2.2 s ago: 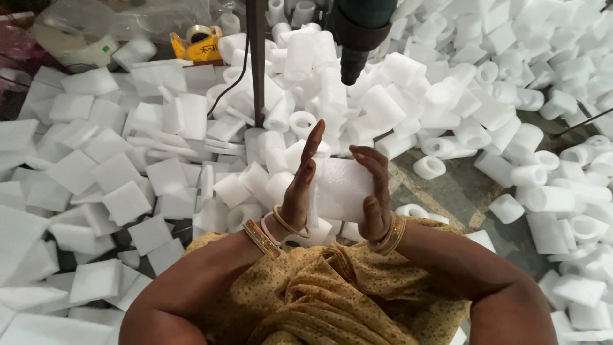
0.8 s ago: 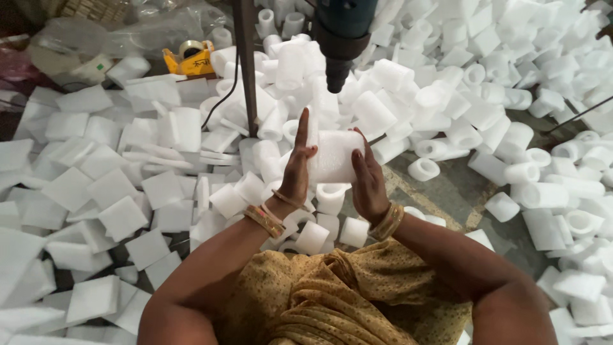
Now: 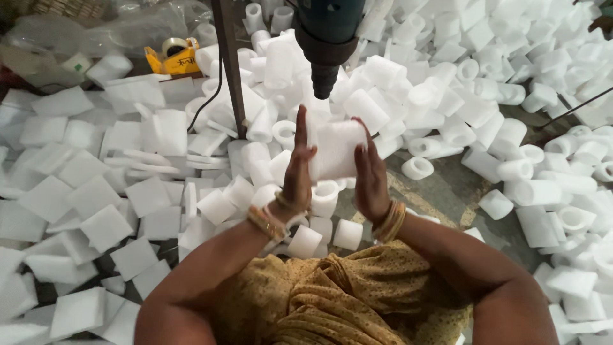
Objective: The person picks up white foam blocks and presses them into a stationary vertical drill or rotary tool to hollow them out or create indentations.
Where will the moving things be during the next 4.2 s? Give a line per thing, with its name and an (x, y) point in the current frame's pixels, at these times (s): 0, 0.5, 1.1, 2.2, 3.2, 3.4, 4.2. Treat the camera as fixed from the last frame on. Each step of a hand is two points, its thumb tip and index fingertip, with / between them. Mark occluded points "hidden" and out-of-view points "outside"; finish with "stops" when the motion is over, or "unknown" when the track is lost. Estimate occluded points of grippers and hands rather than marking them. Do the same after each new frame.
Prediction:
white foam tube: (339, 149) (343, 209) (341, 211) (336, 199) (309, 182) (315, 187) (321, 208)
white foam square: hidden hidden hidden (303, 196) (279, 182) (286, 184) (291, 213)
right hand: (363, 149)/(357, 121) (365, 233)/(365, 185) (362, 237)/(366, 188) (349, 218)/(361, 173) (331, 187)/(324, 159) (323, 195)/(315, 178) (339, 191)/(333, 182)

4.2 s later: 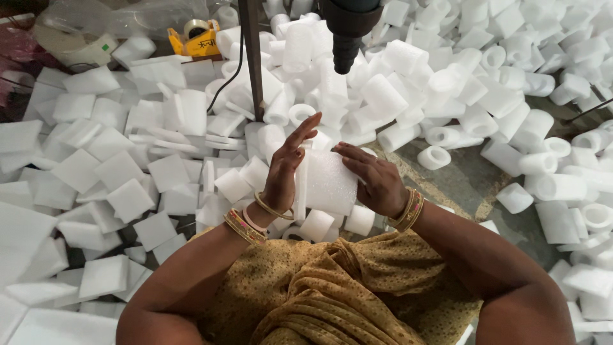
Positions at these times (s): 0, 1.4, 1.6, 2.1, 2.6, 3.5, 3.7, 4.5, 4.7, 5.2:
white foam tube: (359, 220) (359, 220) (359, 220) (359, 220) (325, 225) (299, 164) (321, 150) hidden hidden (224, 149)
white foam square: (208, 179) (208, 179) (208, 179) (208, 179) (208, 179) (225, 166) (246, 158) (296, 172) (297, 175) (300, 171)
left hand: (301, 150)/(315, 118) (280, 160)/(275, 142) (277, 159)/(273, 141) (249, 176)/(245, 157) (186, 198)/(172, 188) (205, 162)/(204, 143) (232, 134)/(245, 122) (277, 147)/(306, 145) (285, 151)/(315, 148) (279, 142)/(316, 141)

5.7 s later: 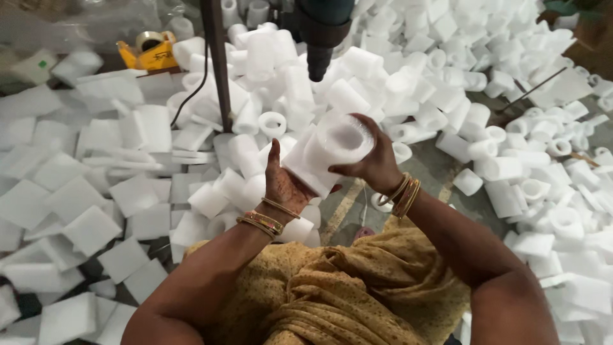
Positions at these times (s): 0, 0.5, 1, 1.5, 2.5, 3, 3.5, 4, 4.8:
white foam tube: (337, 144) (332, 131) (328, 96) (327, 93) (336, 162) (337, 175) (330, 182) (322, 182) (331, 174)
white foam square: (306, 167) (312, 153) (309, 123) (307, 119) (306, 160) (308, 172) (299, 179) (294, 188) (301, 168)
left hand: (281, 140)/(322, 139) (288, 133)/(319, 135) (271, 103)/(313, 101) (265, 98)/(311, 93) (314, 168)/(292, 123) (317, 189)/(300, 137) (314, 183)/(305, 135) (310, 179)/(308, 132) (314, 180)/(307, 123)
right hand: (330, 170)/(349, 115) (328, 152)/(342, 105) (323, 113)/(337, 69) (324, 106)/(337, 62) (351, 174)/(341, 132) (347, 181)/(338, 140) (348, 199)/(344, 135) (339, 238)/(329, 174) (351, 208)/(338, 141)

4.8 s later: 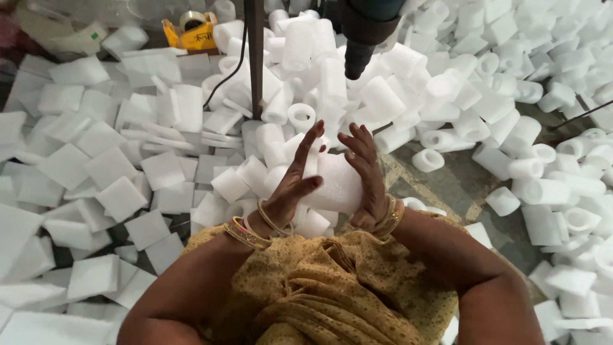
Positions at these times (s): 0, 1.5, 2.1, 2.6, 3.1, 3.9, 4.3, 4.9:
white foam tube: (413, 205) (413, 205) (413, 205) (392, 202) (367, 203) (310, 207) (277, 226) (319, 235)
white foam square: (166, 253) (166, 253) (166, 253) (166, 253) (166, 253) (166, 253) (158, 236) (273, 167)
left hand: (320, 186)/(322, 128) (271, 143)/(262, 124) (372, 297)/(398, 256) unknown
right hand: (354, 219)/(348, 149) (508, 51)/(504, 44) (422, 197)/(422, 184) (384, 201)/(388, 190) (378, 196)/(382, 185) (361, 203)/(360, 188) (338, 212)/(332, 190) (345, 176)/(352, 136)

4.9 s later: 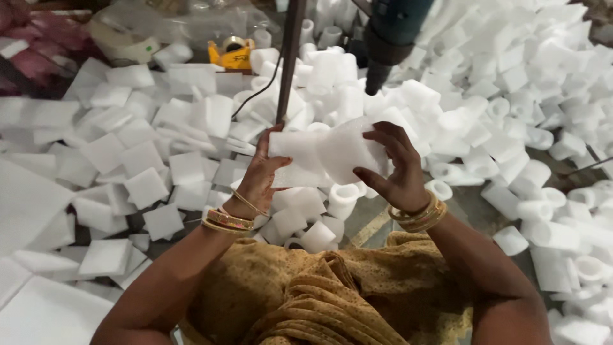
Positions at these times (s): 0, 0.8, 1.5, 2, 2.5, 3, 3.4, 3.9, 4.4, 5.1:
white foam tube: (351, 151) (304, 137) (332, 125) (348, 113) (357, 84) (355, 66) (348, 73) (329, 106) (294, 103) (286, 95)
white foam square: (295, 158) (296, 160) (313, 160) (331, 147) (333, 123) (334, 113) (332, 114) (311, 131) (288, 126) (293, 144)
left hand: (289, 160)/(283, 127) (282, 151)/(307, 148) (291, 135)/(328, 143) (304, 121)/(342, 132) (311, 107)/(338, 110) (308, 100)/(337, 102) (306, 101)/(335, 104) (294, 112)/(320, 112) (275, 129)/(299, 119) (283, 150)/(303, 135)
right hand: (359, 174)/(369, 138) (334, 207)/(334, 136) (345, 176)/(368, 119) (347, 148)/(369, 112) (345, 117)/(368, 84) (346, 107)/(367, 73) (343, 110)/(365, 77) (331, 153)/(359, 114) (335, 171)/(357, 117) (332, 186)/(351, 140)

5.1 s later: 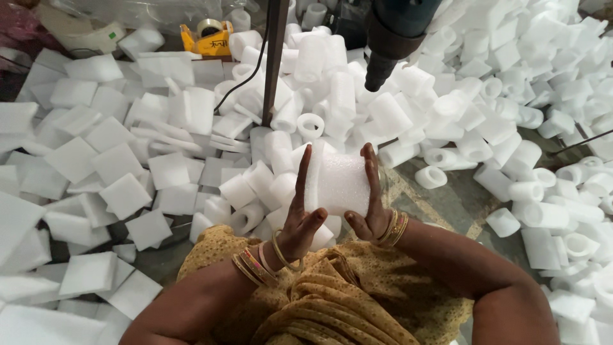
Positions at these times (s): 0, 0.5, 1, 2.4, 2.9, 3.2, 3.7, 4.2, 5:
white foam tube: (343, 184) (338, 188) (337, 192) (334, 165) (343, 187) (344, 190) (339, 156) hidden hidden
white foam square: (312, 179) (307, 186) (307, 191) (296, 171) (306, 172) (305, 171) (313, 174) hidden hidden
left hand: (295, 177)/(313, 153) (285, 156)/(302, 134) (293, 153)/(308, 134) (298, 141)/(309, 128) (319, 149)/(335, 131) (323, 151)/(338, 133) (313, 143)/(313, 129) (195, 136)/(203, 121) (178, 296)/(167, 304)
right hand: (348, 210)/(369, 161) (360, 196)/(345, 147) (359, 187)/(344, 139) (369, 191)/(370, 120) (336, 232)/(368, 151) (339, 232)/(366, 161) (360, 186)/(362, 146) (441, 127)/(436, 111) (313, 207)/(319, 181)

